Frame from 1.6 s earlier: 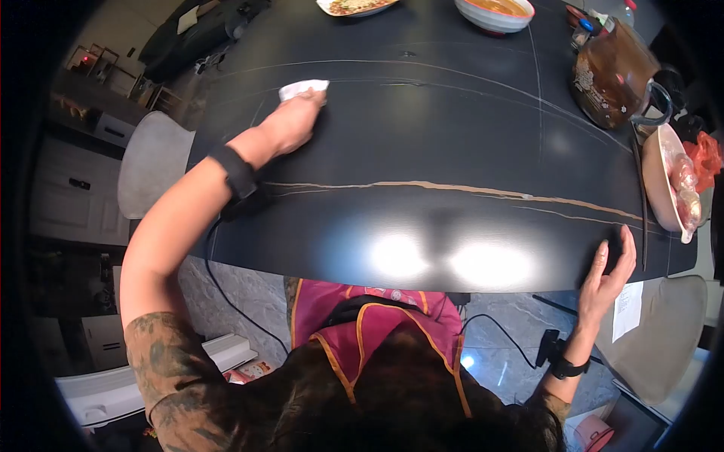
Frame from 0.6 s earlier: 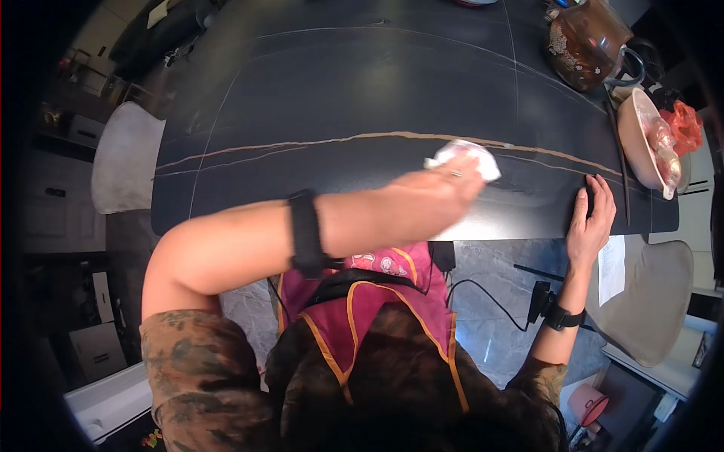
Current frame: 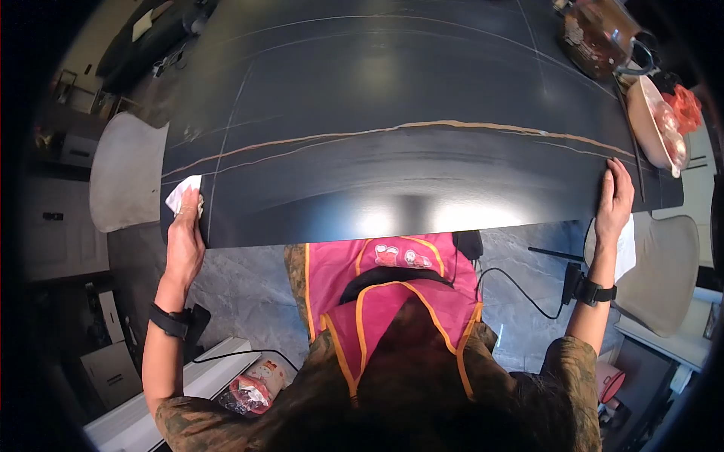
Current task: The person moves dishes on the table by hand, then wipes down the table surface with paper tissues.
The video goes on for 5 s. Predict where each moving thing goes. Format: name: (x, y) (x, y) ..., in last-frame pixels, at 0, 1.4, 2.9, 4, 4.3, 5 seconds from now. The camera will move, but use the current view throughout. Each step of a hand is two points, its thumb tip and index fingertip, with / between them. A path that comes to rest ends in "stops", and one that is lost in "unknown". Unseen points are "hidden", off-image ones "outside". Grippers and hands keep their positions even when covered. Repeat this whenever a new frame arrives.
white paper tissue: (184, 195) (464, 191) (254, 181) (227, 222) (254, 189) (274, 183)
left hand: (192, 222)/(198, 189) (465, 236)/(483, 207) (280, 199)/(276, 181) (154, 407)/(149, 407) (203, 426)/(198, 428) (200, 340)/(195, 332)
right hand: (611, 173)/(612, 160) (614, 175)/(609, 162) (335, 261)/(329, 257) (249, 238)/(240, 214) (248, 181)/(245, 159) (305, 192)/(273, 191)

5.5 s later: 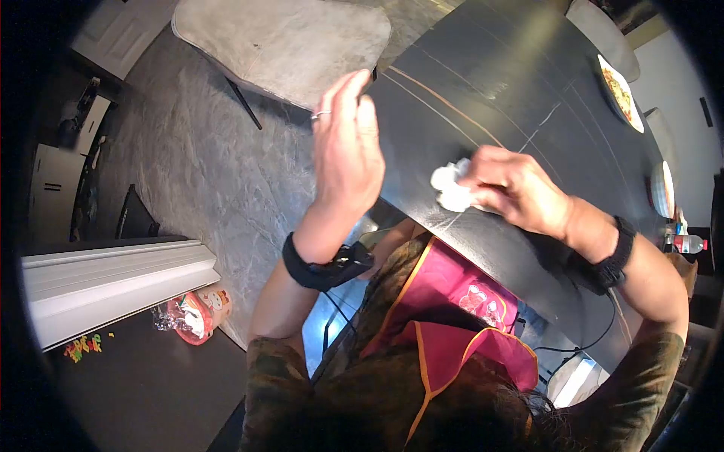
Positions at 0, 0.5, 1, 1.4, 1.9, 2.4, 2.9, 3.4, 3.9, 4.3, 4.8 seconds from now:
white paper tissue: (454, 186) (387, 171) (476, 242) (351, 162) (585, 317) (579, 336) (492, 268) (344, 175) (396, 61) (483, 85) (634, 268)
left hand: (368, 103)/(363, 74) (342, 101)/(349, 92) (333, 99)/(358, 94) (313, 99)/(363, 95) (339, 97)/(366, 96) (341, 97)/(363, 95) (325, 97)/(358, 94) (271, 128)/(322, 111) (351, 127)/(351, 87) (424, 120)/(416, 98) (423, 117)/(418, 100)
right hand: (474, 201)/(465, 187) (409, 184)/(412, 176) (493, 257)/(493, 252) (371, 169)/(371, 161) (579, 330)/(580, 333) (578, 352)/(581, 346) (492, 298)/(493, 292) (361, 181)/(352, 160) (405, 61)/(405, 54) (500, 100)/(496, 85) (638, 271)/(639, 268)

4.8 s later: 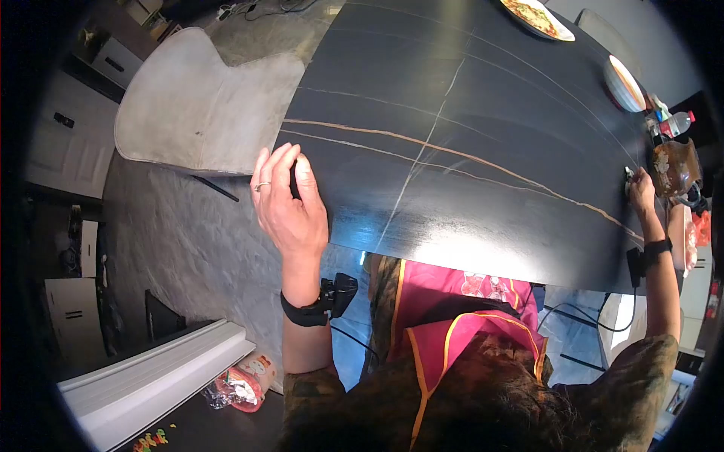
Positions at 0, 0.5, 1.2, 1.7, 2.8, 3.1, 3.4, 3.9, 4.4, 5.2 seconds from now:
white paper tissue: (629, 180) (475, 70) (523, 130) (617, 187) (632, 245) (628, 222) (532, 195) (494, 205) (518, 197) (417, 56)
left hand: (303, 162)/(297, 149) (306, 160)/(300, 147) (291, 169)/(288, 144) (293, 167)/(294, 145) (287, 171)/(291, 144) (290, 170)/(292, 144) (288, 169)/(284, 144) (501, 223)/(515, 191) (516, 238)/(529, 199) (446, 87)/(418, 55)
right hand: (635, 181)/(634, 177) (484, 78)/(481, 64) (532, 142)/(530, 121) (617, 196)/(622, 186) (635, 254)/(638, 248) (628, 232)/(633, 223) (540, 212)/(538, 191) (504, 192)/(499, 186) (627, 242)/(633, 225) (642, 271)/(642, 260)

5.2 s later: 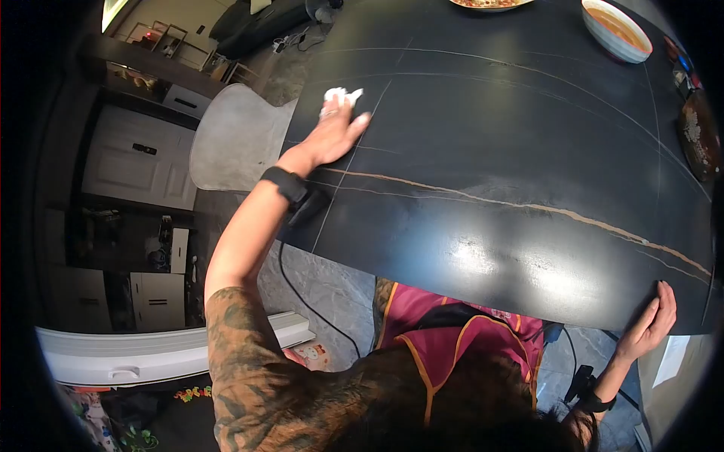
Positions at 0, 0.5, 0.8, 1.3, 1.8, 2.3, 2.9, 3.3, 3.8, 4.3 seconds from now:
white paper tissue: (340, 99) (522, 146) (356, 198) (297, 139) (304, 112) (303, 218) (333, 66) (336, 105) (345, 231) (420, 104)
left hand: (367, 118)/(351, 94) (532, 231)/(531, 147) (380, 262)/(375, 195) (318, 168)/(308, 135) (329, 129)/(318, 103) (328, 272)/(311, 214) (359, 76)/(342, 61) (363, 137)/(355, 98) (366, 307)/(354, 232) (455, 159)/(434, 104)
right hand: (658, 300)/(662, 282) (655, 300)/(661, 281) (656, 301)/(661, 281) (660, 305)/(666, 283) (658, 303)/(664, 281) (659, 303)/(666, 281) (660, 307)/(667, 283) (657, 302)/(665, 279) (658, 300)/(663, 278) (637, 294)/(648, 250)

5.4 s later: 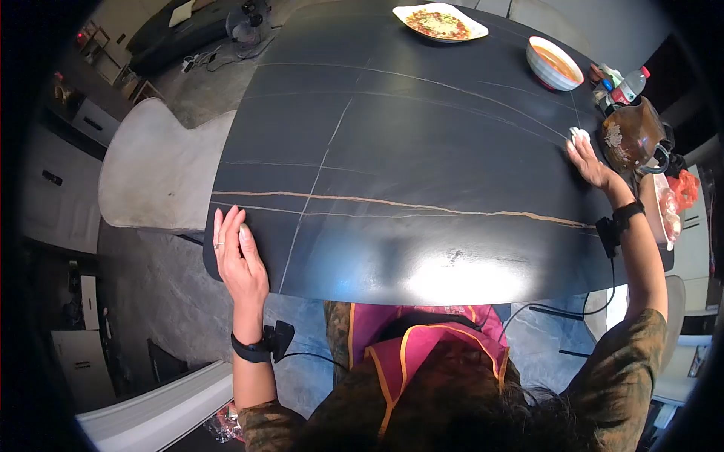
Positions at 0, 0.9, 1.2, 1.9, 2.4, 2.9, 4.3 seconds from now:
white paper tissue: (579, 137) (289, 106) (442, 66) (590, 146) (298, 144) (220, 194) (282, 70)
left hand: (243, 229)/(242, 214) (242, 229)/(244, 218) (243, 227)/(246, 217) (245, 230)/(246, 214) (222, 240)/(211, 219) (197, 251)/(190, 227) (210, 238)/(207, 215)
right hand: (566, 148)/(573, 134) (270, 153)/(287, 105) (420, 89)/(442, 66) (565, 151)/(585, 141) (288, 209)/(303, 144) (240, 248)/(225, 197) (263, 102)/(285, 69)

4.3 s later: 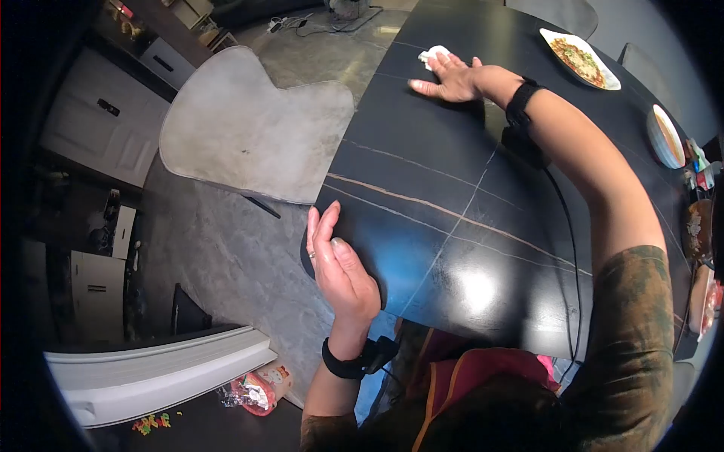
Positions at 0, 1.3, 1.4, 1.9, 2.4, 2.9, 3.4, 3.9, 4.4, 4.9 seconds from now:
white paper tissue: (434, 58) (472, 70) (472, 55) (523, 151) (565, 307) (517, 75) (542, 95) (593, 335) (565, 113) (560, 85)
left hand: (339, 243)/(334, 210) (348, 238)/(343, 209) (347, 236)/(343, 207) (349, 239)/(343, 216) (356, 241)/(347, 215) (356, 236)/(351, 211) (352, 237)/(345, 213) (354, 239)/(343, 217) (359, 235)/(351, 213) (356, 233)/(348, 211)
right hand: (410, 87)/(431, 57) (455, 99)/(470, 69) (448, 77)/(467, 53) (513, 219)/(522, 152) (544, 384)/(566, 310) (499, 98)/(511, 77) (519, 123)/(533, 97) (561, 398)/(591, 336) (551, 139)/(558, 111) (534, 102)/(551, 84)

